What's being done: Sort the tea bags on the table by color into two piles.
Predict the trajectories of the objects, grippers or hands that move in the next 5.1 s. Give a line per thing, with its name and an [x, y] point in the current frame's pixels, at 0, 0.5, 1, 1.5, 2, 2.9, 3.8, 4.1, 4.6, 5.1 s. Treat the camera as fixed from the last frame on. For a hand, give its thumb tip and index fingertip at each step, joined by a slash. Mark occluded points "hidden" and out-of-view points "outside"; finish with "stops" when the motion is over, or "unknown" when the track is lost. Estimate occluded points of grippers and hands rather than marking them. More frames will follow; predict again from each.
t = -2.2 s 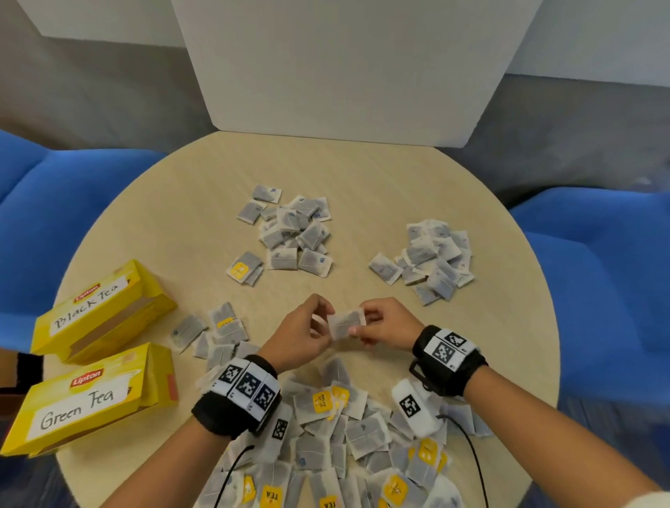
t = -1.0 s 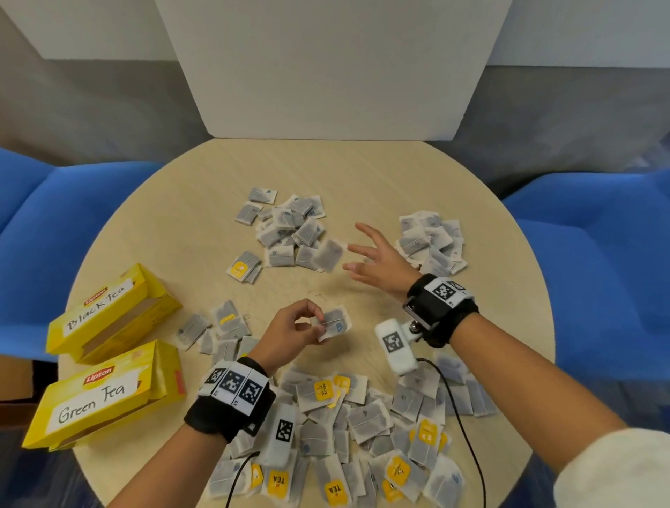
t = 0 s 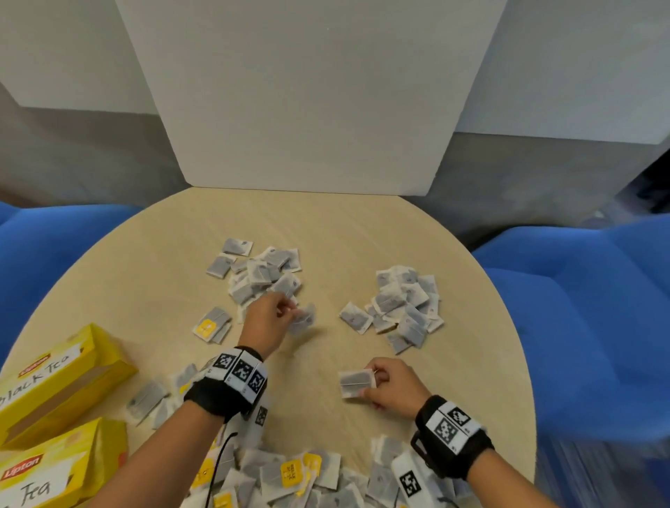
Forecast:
tea bag with yellow tag: [210, 324] [210, 324] [210, 324] [224, 339] [238, 356] [319, 395] [360, 313] [359, 303] [356, 289] [356, 289]
grey tea bag: [357, 383] [385, 372] [330, 345] [264, 281] stops
grey tea bag: [222, 332] [222, 332] [222, 332] hidden hidden [292, 375] [290, 363] [323, 372] hidden hidden
left hand: [300, 309]/[294, 312] [396, 301]/[394, 304] [327, 349]/[321, 337] [222, 294]/[215, 285] [240, 359]/[241, 369] [309, 382]/[317, 380] [279, 357]/[305, 357] [316, 362]/[323, 380] [193, 387]/[189, 369] [225, 477]/[210, 408]
right hand: [360, 393]/[362, 383] [383, 383]/[395, 366] [354, 365]/[357, 344] [357, 372]/[359, 350] [341, 384]/[340, 363] [328, 397]/[326, 377] [378, 323]/[375, 315] [372, 322]/[379, 302] [398, 309]/[398, 293] [358, 346]/[356, 312]

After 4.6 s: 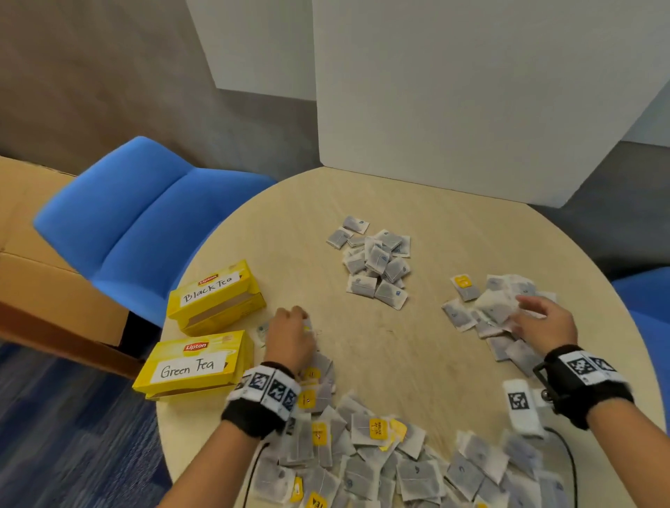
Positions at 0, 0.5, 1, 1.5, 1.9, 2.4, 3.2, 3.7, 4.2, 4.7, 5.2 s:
grey tea bag: hidden hidden hidden hidden [393, 371] [405, 342] [381, 256] stops
tea bag with yellow tag: hidden hidden hidden hidden hidden [369, 359] [351, 313] [378, 306] [382, 306] stops
tea bag with yellow tag: hidden hidden [324, 367] [347, 369] [369, 371] [354, 353] [334, 307] [347, 301] [355, 319] [357, 329] [350, 330]
left hand: [307, 330]/[305, 316] [320, 412]/[316, 353] [322, 394]/[316, 373] [383, 387]/[391, 368] [373, 379]/[386, 362] [358, 337]/[367, 333] [338, 301]/[347, 292] [351, 295]/[359, 284] [352, 296]/[364, 293] [369, 301]/[372, 308] [367, 291]/[375, 303]
right hand: [510, 316]/[513, 300] [461, 340]/[466, 307] [407, 368]/[401, 341] [384, 355]/[377, 357] [401, 377]/[402, 351] [416, 354]/[421, 340] [384, 273]/[381, 258] [376, 316]/[373, 305] [385, 319]/[386, 305] [392, 305]/[387, 296] [388, 311]/[392, 280]

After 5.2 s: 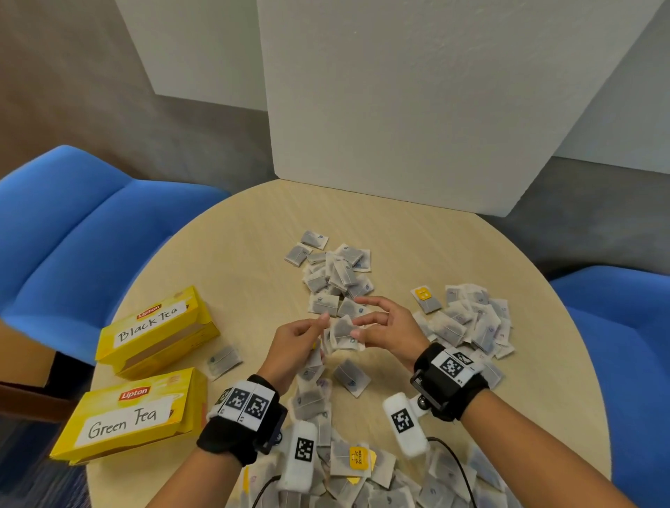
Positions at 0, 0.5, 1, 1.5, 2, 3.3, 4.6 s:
tea bag with yellow tag: [345, 333] [354, 337] [369, 286] hidden hidden hidden hidden
grey tea bag: [329, 339] [341, 339] [327, 327] [339, 315] [346, 278] [346, 278] hidden
tea bag with yellow tag: [313, 358] [314, 364] [307, 357] [317, 347] [324, 340] hidden hidden
grey tea bag: [352, 377] [352, 377] [352, 377] [352, 377] [352, 377] [350, 377] [362, 296]
left hand: [329, 314]/[338, 326] [333, 332]/[337, 338] [313, 327]/[319, 331] [319, 313]/[320, 316] [306, 314]/[316, 308] [316, 364]/[303, 333] [311, 354]/[324, 352]
right hand: [352, 334]/[354, 300] [356, 329]/[359, 309] [381, 290]/[387, 281] [338, 320]/[341, 312] [325, 356]/[333, 343] [349, 371]/[350, 346] [375, 305]/[379, 297]

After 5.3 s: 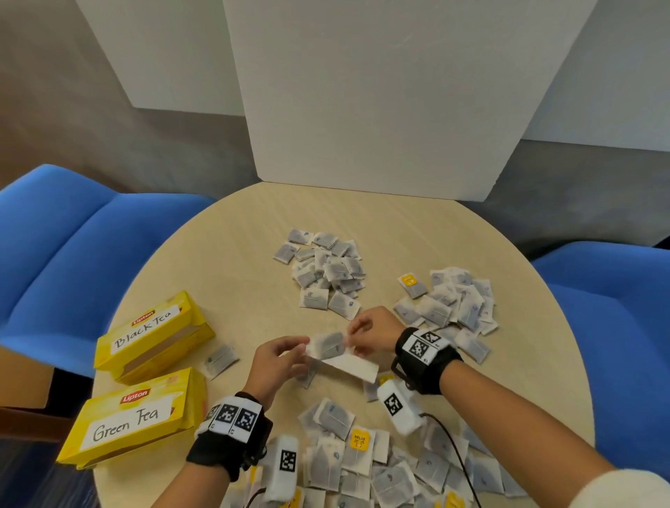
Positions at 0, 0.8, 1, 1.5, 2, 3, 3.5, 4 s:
white paper strip: [352, 366] [328, 370] [308, 364] [282, 341] [331, 353] hidden hidden [462, 380]
tea bag with yellow tag: [373, 390] [373, 390] [373, 390] [373, 390] [373, 390] [373, 390] [373, 390] [388, 399]
grey tea bag: [328, 345] [334, 349] [349, 312] [340, 270] [337, 269] hidden hidden hidden
grey tea bag: [305, 376] [305, 376] [305, 376] [305, 376] [305, 376] [342, 358] [345, 298] [342, 302]
left hand: [303, 348]/[308, 341] [287, 360]/[293, 355] [267, 363]/[275, 356] [243, 352]/[252, 340] [291, 354]/[294, 343] [342, 362]/[345, 353] [330, 409]/[325, 389] [318, 401]/[323, 403]
right hand: [344, 343]/[348, 338] [335, 348]/[334, 340] [350, 315]/[352, 307] [350, 275]/[350, 257] [349, 356]/[346, 349] [372, 362]/[372, 354] [350, 304]/[358, 281] [388, 405]/[389, 386]

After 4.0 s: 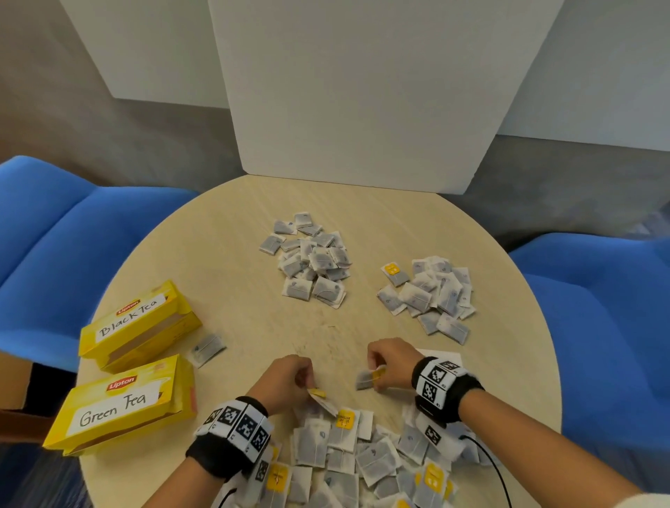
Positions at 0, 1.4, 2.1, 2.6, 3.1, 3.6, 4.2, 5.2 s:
tea bag with yellow tag: [371, 377] [354, 370] [347, 349] [307, 272] [301, 286] [301, 286] [301, 286] hidden
tea bag with yellow tag: [322, 401] [338, 372] [347, 369] [381, 351] [357, 362] [367, 329] [406, 309] [434, 311]
grey tea bag: hidden hidden hidden [309, 406] [306, 409] [308, 384] [316, 383] [302, 281]
grey tea bag: hidden hidden hidden hidden [312, 442] [312, 442] [312, 442] [324, 404]
left hand: [305, 385]/[309, 385] [320, 360]/[330, 364] [340, 347]/[346, 345] [306, 274]/[302, 271] [296, 405]/[295, 400] [321, 388]/[314, 381] [314, 374]/[308, 372] [289, 282]/[299, 269]
right hand: [372, 386]/[373, 369] [363, 362]/[358, 369] [354, 350]/[353, 359] [383, 344]/[384, 342] [358, 361]/[356, 340] [368, 326]/[371, 335] [386, 317]/[401, 311] [330, 411]/[336, 398]

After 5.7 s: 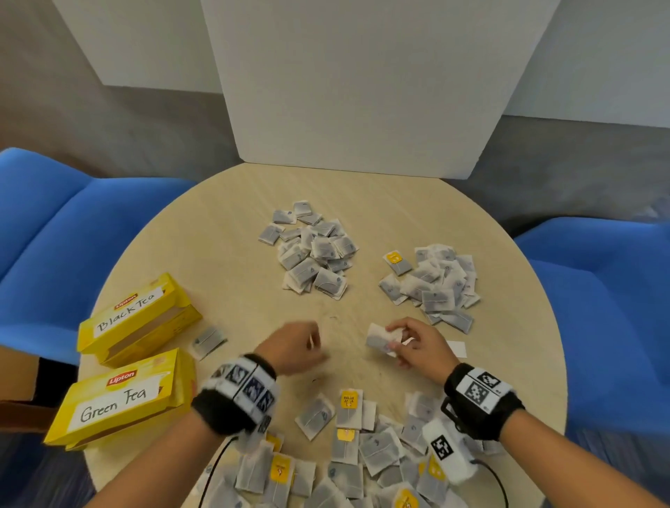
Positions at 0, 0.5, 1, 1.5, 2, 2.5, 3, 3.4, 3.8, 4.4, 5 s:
grey tea bag: [383, 338] [454, 278] [458, 282] hidden hidden hidden hidden hidden hidden hidden hidden
grey tea bag: [315, 416] [319, 414] [317, 268] [307, 258] [308, 266] [307, 272] hidden hidden hidden hidden hidden
grey tea bag: hidden hidden hidden hidden [374, 386] [382, 384] [305, 261] [305, 251] [289, 257] hidden hidden
tea bag with yellow tag: [349, 407] [349, 407] [349, 407] [349, 407] [349, 407] [349, 407] [346, 431] [351, 437] [375, 430] [430, 286] [427, 291]
grey tea bag: hidden hidden hidden hidden hidden hidden hidden hidden [344, 451] [345, 450] [341, 416]
left hand: [328, 352]/[319, 345] [306, 404]/[307, 402] [311, 283]/[305, 274] [297, 270]/[303, 265] [306, 281]/[300, 256] [375, 360]/[375, 363] [301, 268]/[302, 252] [312, 265]/[309, 248] [313, 278]/[301, 250] [338, 447]/[337, 427] [333, 398]/[333, 392]
right hand: [390, 345]/[387, 332] [432, 294]/[447, 296] [347, 403]/[353, 374] [351, 435]/[357, 389] [379, 394]/[377, 385] [382, 384]/[381, 384] [350, 445]/[354, 404] [352, 449]/[351, 425] [379, 433]/[379, 437] [441, 301]/[435, 286] [384, 467]/[389, 438]

